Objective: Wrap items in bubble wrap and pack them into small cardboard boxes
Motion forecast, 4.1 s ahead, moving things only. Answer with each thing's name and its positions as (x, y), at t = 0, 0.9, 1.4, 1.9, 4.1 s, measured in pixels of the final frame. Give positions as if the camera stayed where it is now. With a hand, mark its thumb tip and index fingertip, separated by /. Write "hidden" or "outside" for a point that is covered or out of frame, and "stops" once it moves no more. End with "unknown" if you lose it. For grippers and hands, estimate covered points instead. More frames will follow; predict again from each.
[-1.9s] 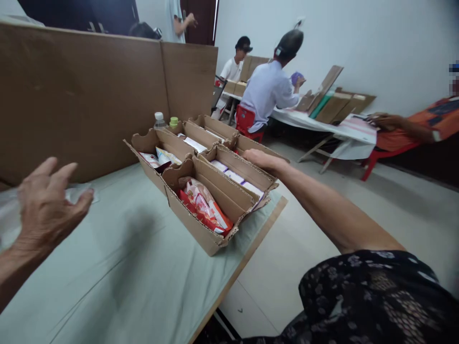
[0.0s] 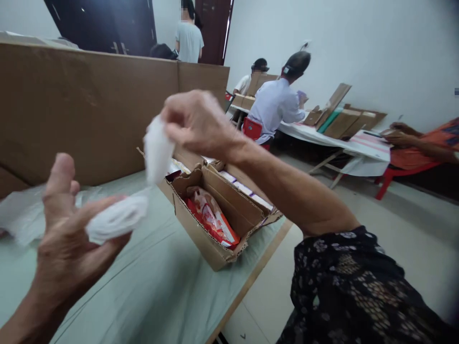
white bubble wrap piece: (157, 150) (42, 214) (22, 221) hidden hidden
white bubble wrap piece: hidden hidden (77, 147) (78, 198) (78, 198)
left hand: (129, 222)/(118, 199) (43, 211)/(31, 205) (4, 219)/outside (64, 224)/(62, 219) (117, 228)/(110, 198)
right hand: (172, 112)/(168, 125) (207, 150)/(213, 154) (49, 105)/(56, 105) (173, 173)/(174, 169) (218, 285)/(208, 283)

